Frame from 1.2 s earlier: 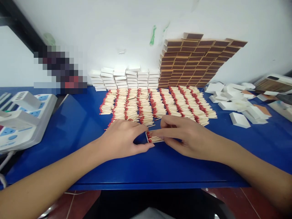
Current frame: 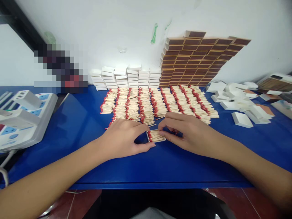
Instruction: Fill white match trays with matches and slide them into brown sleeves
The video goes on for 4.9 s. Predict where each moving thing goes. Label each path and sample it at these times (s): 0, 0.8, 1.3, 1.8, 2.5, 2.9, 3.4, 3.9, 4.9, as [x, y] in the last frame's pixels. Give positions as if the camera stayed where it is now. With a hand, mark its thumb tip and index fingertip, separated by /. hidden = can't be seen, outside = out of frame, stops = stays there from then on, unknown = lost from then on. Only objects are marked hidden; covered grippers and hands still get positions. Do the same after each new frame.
white match tray: [156, 136] [155, 136] [156, 136] [155, 136] [155, 137] [155, 137] [155, 138] [154, 136] [151, 121]
brown matchbox sleeve: [196, 34] [196, 34] [196, 34] [196, 34] [196, 34] [196, 34] [196, 34] [196, 34] [200, 45]
left hand: [152, 143]/[146, 134] [152, 142]/[146, 135] [152, 143]/[145, 135] [152, 143]/[146, 135] [153, 143]/[143, 136] [153, 143]/[144, 136] [151, 144]/[146, 135] [150, 145]/[146, 135] [146, 127]/[143, 119]
right hand: [163, 132]/[160, 134] [162, 136]/[161, 137] [161, 133]/[161, 135] [161, 136]/[164, 139] [161, 135]/[155, 136] [162, 137]/[152, 138] [162, 136]/[154, 137] [166, 116]/[160, 119] [191, 49]/[210, 55]

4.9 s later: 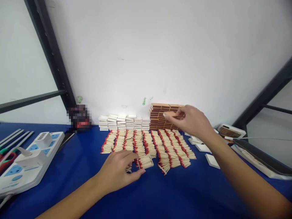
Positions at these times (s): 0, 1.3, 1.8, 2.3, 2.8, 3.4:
brown matchbox sleeve: [171, 114] [157, 159] [158, 157] [158, 157] [156, 159] [148, 178]
left hand: [142, 168]/[139, 160] [140, 164]/[138, 153] [141, 165]/[139, 154] [141, 164]/[139, 154] [144, 169]/[142, 156] [146, 200]/[140, 170]
right hand: [166, 116]/[178, 119] [158, 167]/[158, 156] [159, 165]/[158, 155] [158, 165]/[157, 154] [156, 170]/[155, 156] [152, 195]/[144, 170]

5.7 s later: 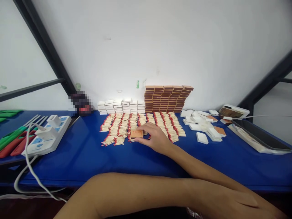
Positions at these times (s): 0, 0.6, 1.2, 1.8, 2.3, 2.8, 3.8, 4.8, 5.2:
brown matchbox sleeve: [137, 133] [140, 130] hidden hidden [96, 120] stops
white match tray: [141, 102] [141, 102] [141, 102] [141, 102] [141, 102] [141, 102] [141, 102] [141, 102] [142, 146]
right hand: [135, 140]/[136, 131] [138, 136]/[140, 128] [150, 123]/[145, 119] [142, 130]/[145, 115] [143, 129]/[145, 119] [157, 116]/[158, 113] [156, 120]/[156, 123] [133, 110]/[134, 112] [145, 150]/[143, 151]

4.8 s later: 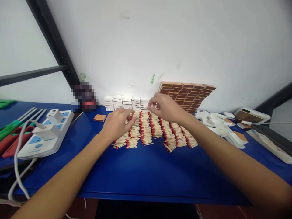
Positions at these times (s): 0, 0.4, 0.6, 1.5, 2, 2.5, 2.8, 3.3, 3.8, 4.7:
white match tray: [145, 101] [159, 151] [160, 150] [157, 148] [157, 148] [159, 149] [158, 150] [159, 153] stops
small bunch of red-tipped matches: hidden hidden hidden [167, 147] [168, 146] [161, 144] [158, 152] [159, 155] stops
left hand: [137, 119]/[134, 116] [157, 160]/[150, 146] [157, 160]/[152, 148] [153, 154]/[150, 147] [153, 153]/[148, 147] [154, 155]/[151, 148] stops
right hand: [148, 108]/[149, 110] [164, 156]/[163, 157] [168, 145]/[171, 147] [168, 146]/[173, 149] [171, 146]/[174, 150] [166, 144]/[169, 146] [164, 149]/[164, 151] [179, 150]/[177, 152] [180, 148]/[181, 151] [180, 148]/[178, 150]

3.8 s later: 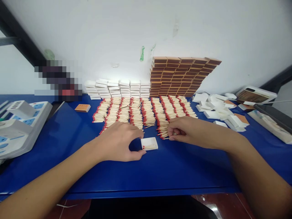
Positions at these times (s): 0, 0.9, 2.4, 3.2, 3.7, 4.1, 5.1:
small bunch of red-tipped matches: [167, 138] [166, 137] [163, 138] [155, 142] [152, 143] stops
right hand: [173, 137]/[173, 139] [172, 137]/[171, 139] [170, 139]/[170, 141] [161, 143]/[164, 143] [176, 141]/[177, 140] [183, 144]/[186, 146] [181, 141]/[185, 143]

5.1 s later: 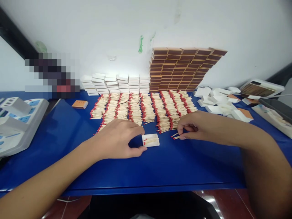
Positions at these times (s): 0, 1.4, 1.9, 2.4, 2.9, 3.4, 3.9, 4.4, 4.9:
small bunch of red-tipped matches: [177, 136] [153, 140] [152, 140] hidden hidden hidden hidden hidden hidden
small bunch of red-tipped matches: hidden hidden hidden [172, 136] [163, 134] [160, 135] hidden hidden hidden
right hand: [181, 137]/[185, 139] [160, 140]/[163, 143] [167, 132]/[167, 134] [177, 135]/[178, 139] [167, 132]/[168, 135] [163, 135]/[166, 138] [168, 128]/[167, 131] [168, 130]/[165, 134] [169, 132]/[168, 134]

